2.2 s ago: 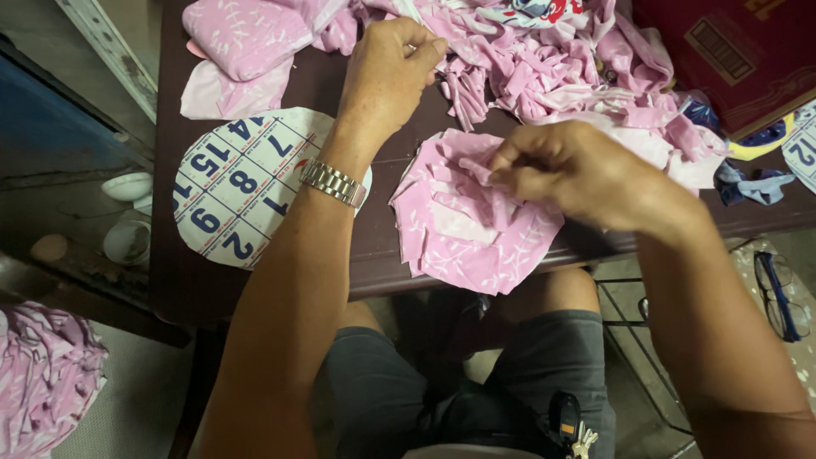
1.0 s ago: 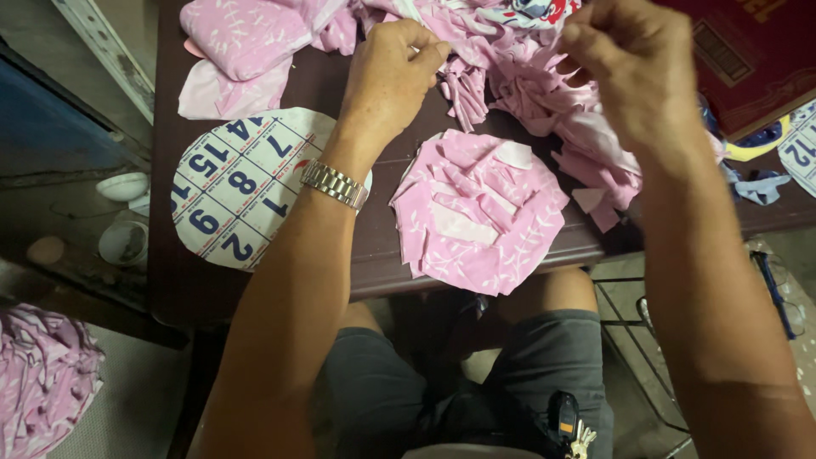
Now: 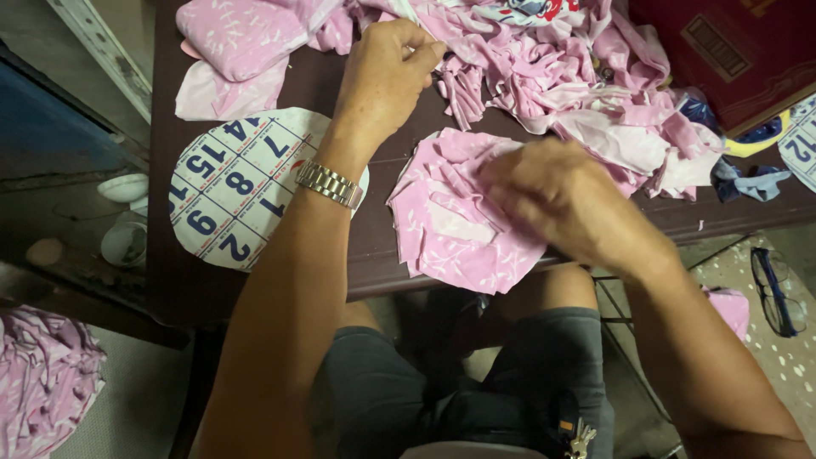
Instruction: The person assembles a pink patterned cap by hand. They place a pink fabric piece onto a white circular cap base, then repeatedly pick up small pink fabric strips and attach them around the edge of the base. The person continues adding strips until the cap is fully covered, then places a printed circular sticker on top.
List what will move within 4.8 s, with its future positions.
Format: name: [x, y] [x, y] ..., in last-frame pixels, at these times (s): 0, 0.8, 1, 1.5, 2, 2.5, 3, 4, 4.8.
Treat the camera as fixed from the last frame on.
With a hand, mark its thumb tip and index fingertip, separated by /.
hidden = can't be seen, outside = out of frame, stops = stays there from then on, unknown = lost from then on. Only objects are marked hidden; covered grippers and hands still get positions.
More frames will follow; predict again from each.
crumpled pink fabric scrap: hidden hidden hidden hidden [513, 59] [464, 180] [458, 193] [463, 199] hidden
long pink fabric strip: hidden hidden hidden hidden hidden hidden hidden [465, 63] [453, 218]
right hand: [499, 194]/[493, 187] [498, 167]/[492, 167] [505, 158]/[495, 150] [498, 75]/[508, 56] [533, 38]/[538, 46] [506, 171]/[497, 171] [475, 209]/[465, 188] [496, 95]/[502, 100] [469, 230]/[461, 215]

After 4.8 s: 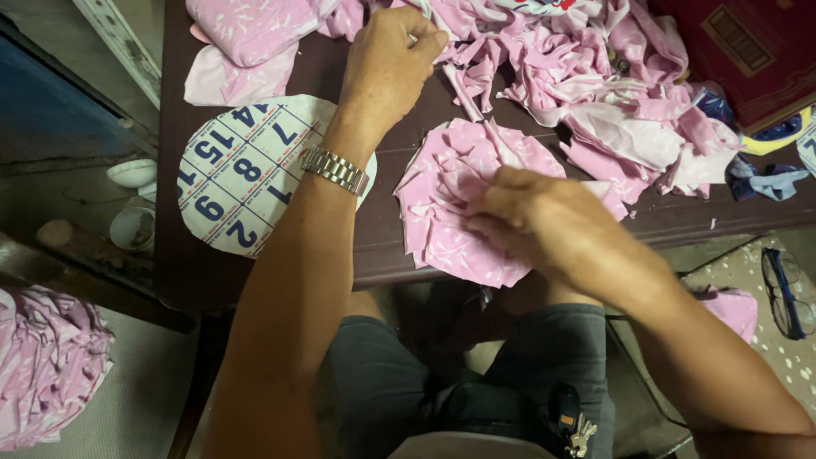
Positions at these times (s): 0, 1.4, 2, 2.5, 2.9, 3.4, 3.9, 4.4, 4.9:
frayed pink fabric strip: [479, 66] [479, 66] [480, 69] [514, 87] [518, 95] [501, 145] [468, 182] stops
left hand: [445, 33]/[435, 44] [440, 35]/[430, 49] [464, 24]/[446, 43] [506, 56]/[504, 60] [503, 102]/[495, 105] [494, 144]/[489, 141] [484, 72]/[480, 80] [473, 54]/[469, 58] [446, 8]/[442, 22]
right hand: [478, 221]/[470, 205] [511, 154]/[507, 156] [495, 67]/[499, 62] [523, 75]/[527, 63] [534, 87]/[529, 88] [518, 140]/[509, 126] [496, 193]/[499, 158] [435, 257]/[445, 160] [482, 158]/[487, 107]

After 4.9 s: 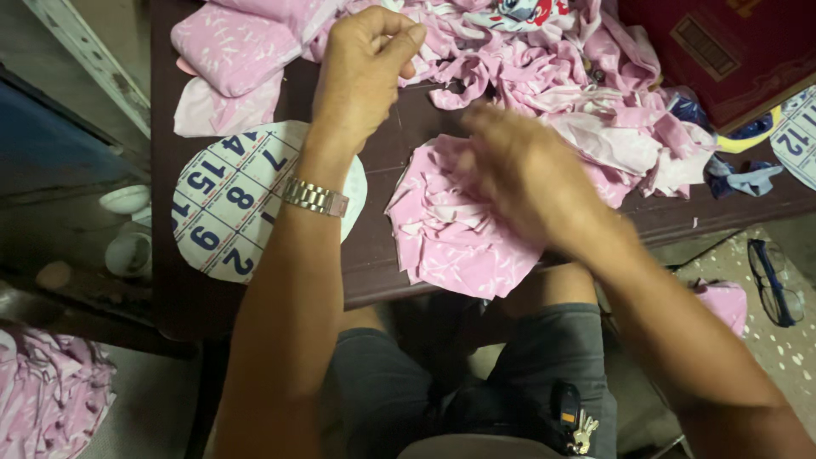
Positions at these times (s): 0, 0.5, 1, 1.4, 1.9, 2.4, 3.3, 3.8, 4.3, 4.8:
pink leaf-print fabric scrap: [469, 79] [463, 63] [479, 60] [479, 137] [491, 157] [479, 154] [461, 152] [468, 155] stops
left hand: [421, 29]/[418, 41] [420, 35]/[416, 49] [489, 84]/[484, 83] [442, 57]/[442, 69] [484, 164]/[480, 162] [462, 143]/[440, 152] [464, 130]/[442, 137] [466, 126]/[449, 131] [461, 113]/[450, 120] [459, 113]/[448, 119]
right hand: [465, 170]/[467, 120] [490, 38]/[492, 41] [518, 32]/[514, 46] [527, 144]/[514, 143] [514, 151]/[506, 148] [510, 168]/[509, 156] [481, 156]/[487, 157] [445, 273]/[442, 186] [521, 150]/[513, 129] [532, 83]/[535, 74]

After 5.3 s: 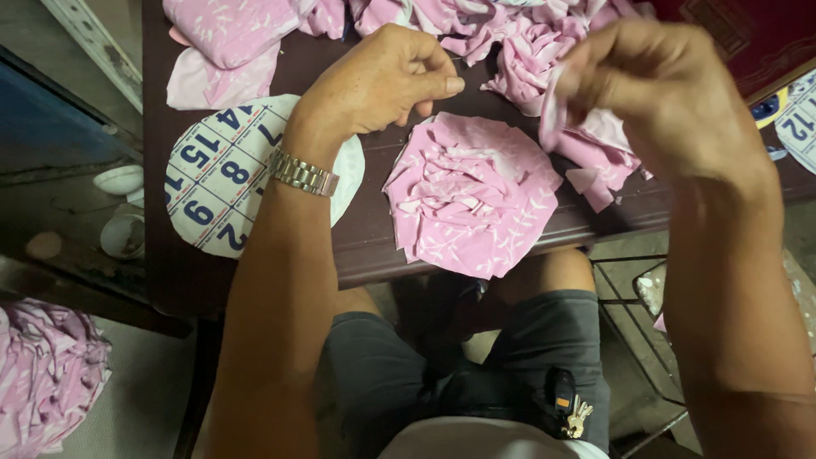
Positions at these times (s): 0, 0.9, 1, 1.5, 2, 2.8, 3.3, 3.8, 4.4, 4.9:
narrow pale pink fabric strip: [552, 108] [510, 137] [505, 140] [484, 154] hidden hidden hidden hidden hidden hidden
half-round pink leaf-print fabric piece: [731, 287] [731, 287] [731, 287] [731, 287] [731, 287] [731, 287] outside outside outside outside
left hand: [460, 83]/[450, 91] [460, 57]/[455, 61] [459, 51]/[452, 58] [470, 39]/[462, 45] [547, 83]/[538, 76] [726, 321]/[716, 308] [693, 300]/[691, 287] [724, 313]/[707, 315] [736, 307]/[721, 318] [725, 300]/[720, 308]
right hand: [568, 84]/[560, 82] [417, 226]/[424, 133] [410, 232]/[420, 139] [518, 202]/[509, 169] [661, 239]/[660, 222] [813, 350]/[812, 335] [706, 324]/[716, 318] [742, 314]/[727, 318] [753, 317]/[738, 320] [761, 317]/[747, 322]

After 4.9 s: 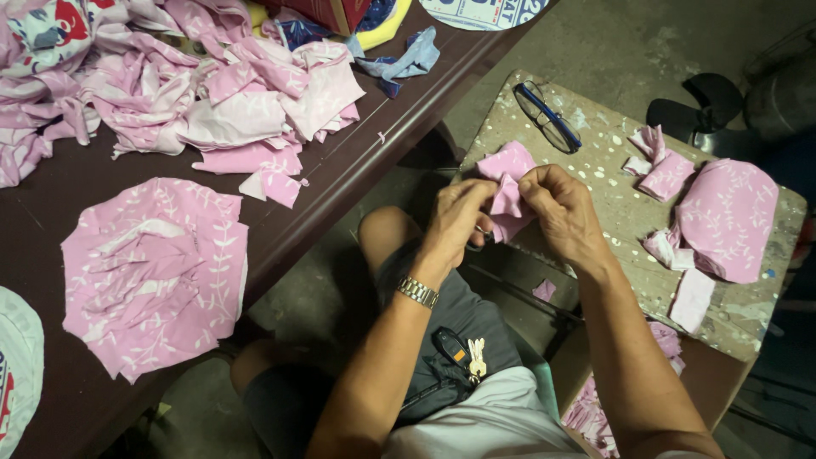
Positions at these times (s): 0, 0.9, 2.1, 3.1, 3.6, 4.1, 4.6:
half-round pink leaf-print fabric piece: [507, 190] [513, 190] [427, 185] [356, 240] [330, 309] [300, 299] [217, 231]
left hand: [492, 187]/[499, 193] [494, 198]/[491, 204] [387, 245]/[397, 230] [307, 316]/[301, 285] [236, 350]/[271, 347] [168, 370]/[181, 355] [71, 296]/[79, 290]
right hand: [524, 185]/[522, 193] [548, 169]/[542, 176] [432, 188]/[419, 167] [323, 258]/[299, 233] [290, 312]/[268, 270] [274, 301]/[275, 297] [175, 230]/[184, 231]

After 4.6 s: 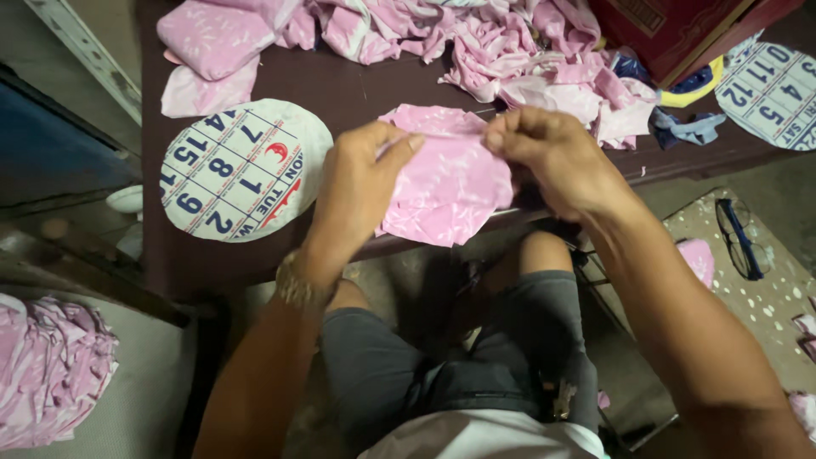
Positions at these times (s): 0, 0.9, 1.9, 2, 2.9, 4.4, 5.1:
half-round pink leaf-print fabric piece: [449, 168] [434, 131] [442, 142] stops
stack of rounded pink leaf-print fabric: hidden hidden hidden hidden hidden outside [759, 311]
left hand: [419, 142]/[409, 144] [401, 111]/[387, 110] [443, 172]/[414, 115] [443, 170]/[414, 115] [661, 281]/[664, 232] [722, 358]/[728, 331] [682, 338]/[680, 314]
right hand: [491, 140]/[491, 145] [473, 112]/[478, 107] [455, 193]/[444, 136] [455, 190]/[445, 136] [662, 252]/[661, 227] outside [753, 332]/[744, 322]

